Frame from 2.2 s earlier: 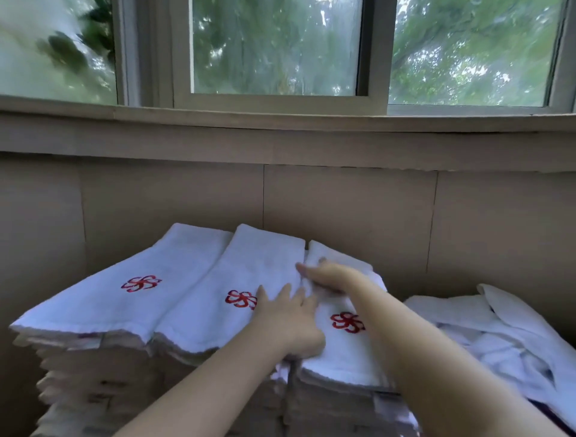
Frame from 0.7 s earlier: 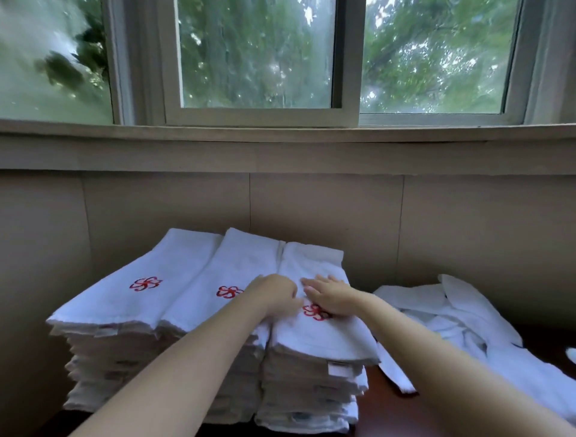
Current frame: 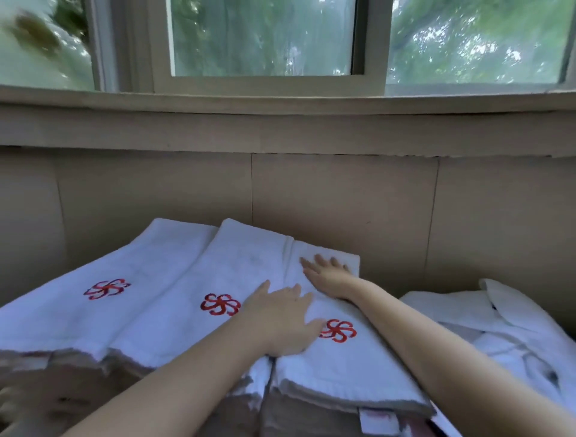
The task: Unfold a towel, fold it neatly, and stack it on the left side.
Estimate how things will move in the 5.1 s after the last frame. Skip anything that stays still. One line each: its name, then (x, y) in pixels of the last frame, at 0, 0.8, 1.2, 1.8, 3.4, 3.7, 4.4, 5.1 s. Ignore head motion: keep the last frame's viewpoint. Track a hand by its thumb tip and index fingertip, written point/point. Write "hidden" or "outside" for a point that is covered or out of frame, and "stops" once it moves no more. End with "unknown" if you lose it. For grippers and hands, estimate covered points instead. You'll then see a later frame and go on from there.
left hand: (319, 314)/(314, 289) outside outside outside unknown
right hand: (305, 269)/(301, 256) outside outside unknown

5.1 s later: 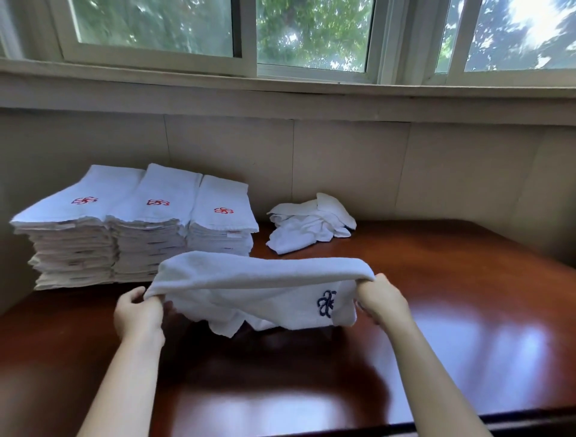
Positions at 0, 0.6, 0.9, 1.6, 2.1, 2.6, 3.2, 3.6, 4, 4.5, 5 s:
white towel with blue logo: (261, 288) (243, 237) (237, 279) (236, 350) (228, 339) (223, 342) (216, 354) (248, 344) (250, 334) (250, 336) (240, 346)
left hand: (158, 289)/(153, 284) (72, 197)/(54, 176) (126, 179)/(97, 151) (183, 295)/(184, 288) (120, 289)/(119, 286) (85, 296)/(97, 276) (73, 344)/(56, 332) (179, 311)/(180, 306) (318, 309)/(308, 290) (319, 310)/(310, 290) (262, 388)/(272, 339)
right hand: (367, 286)/(367, 293) (403, 195)/(410, 172) (342, 163)/(401, 147) (285, 299)/(299, 303) (318, 274)/(318, 272) (337, 270)/(337, 261) (310, 311)/(302, 312) (374, 312)/(372, 297) (386, 276)/(370, 263) (367, 296)/(353, 291) (358, 347)/(354, 329)

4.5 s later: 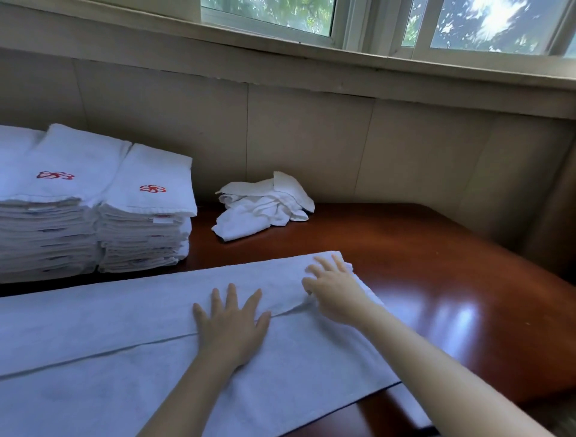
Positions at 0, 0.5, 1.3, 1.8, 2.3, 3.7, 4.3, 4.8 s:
white towel with blue logo: (180, 347) (161, 363) (137, 386) (155, 394) (207, 379) (185, 356) (147, 386) (152, 321)
left hand: (267, 308)/(259, 285) (185, 420)/(205, 352) outside (314, 355)/(310, 345) (348, 365)/(362, 341) (125, 360)/(131, 337) outside outside
right hand: (322, 289)/(307, 283) (309, 351)/(305, 329) (277, 410)/(237, 410) (325, 332)/(317, 342) (373, 301)/(382, 300) (235, 334)/(234, 316) (241, 380)/(214, 365) (244, 257)/(246, 268)

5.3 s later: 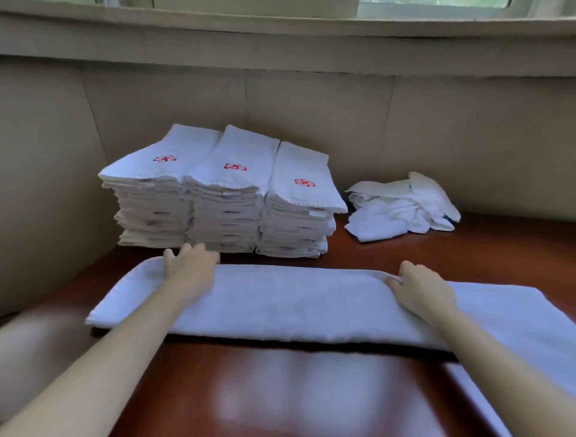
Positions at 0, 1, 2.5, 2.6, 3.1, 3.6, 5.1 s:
white towel with blue logo: (315, 306) (371, 337) (530, 375) (525, 374) (533, 374) (470, 316) (288, 181)
left hand: (200, 264)/(215, 257) (274, 290)/(257, 268) (398, 326)/(360, 287) (398, 327)/(351, 287) (392, 340)/(388, 342) (389, 254)/(368, 244) (229, 186)/(253, 157)
right hand: (389, 271)/(404, 278) (537, 334)/(528, 310) outside outside (440, 361)/(431, 327) (478, 297)/(462, 289) (357, 163)/(368, 90)

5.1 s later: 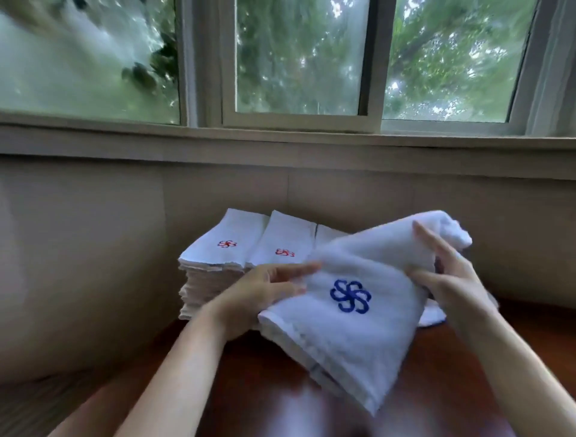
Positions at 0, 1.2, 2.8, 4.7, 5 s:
white towel with blue logo: (364, 302) (223, 225) (235, 234) stops
white towel with red logo: (432, 314) (432, 314) (426, 369) outside (284, 393)
left hand: (305, 290)/(323, 267) (198, 258)/(192, 233) (345, 388)/(349, 394) (277, 373)/(302, 380) (224, 263)/(272, 254)
right hand: (403, 272)/(410, 221) (248, 243)/(252, 238) (437, 396)/(439, 410) outside/(379, 377) (402, 425)/(391, 411)

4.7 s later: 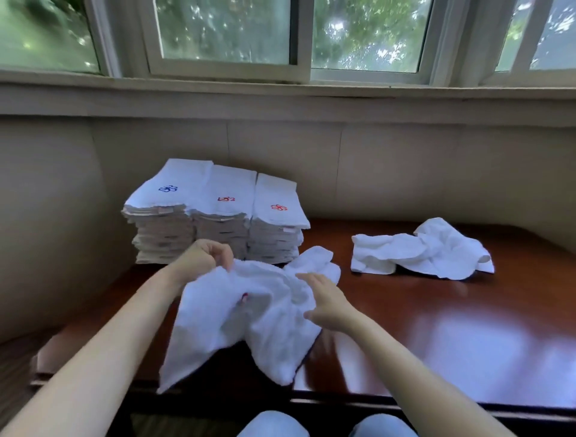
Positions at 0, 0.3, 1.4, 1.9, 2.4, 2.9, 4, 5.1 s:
white towel with red logo: (252, 311) (226, 292) (300, 355) (311, 306) (333, 212) (330, 334) (293, 312) (321, 328)
left hand: (216, 275)/(230, 272) (165, 204)/(204, 193) (223, 316)/(228, 315) (239, 242)/(236, 245) (230, 164)/(228, 163) (267, 334)/(256, 325) (193, 242)/(197, 240) (230, 281)/(231, 277)
right hand: (307, 311)/(296, 276) (311, 302)/(307, 298) (366, 322)/(361, 327) (395, 252)/(400, 265) (464, 165)/(461, 177) (403, 353)/(405, 346) (374, 250)/(372, 245) (374, 313)/(367, 311)

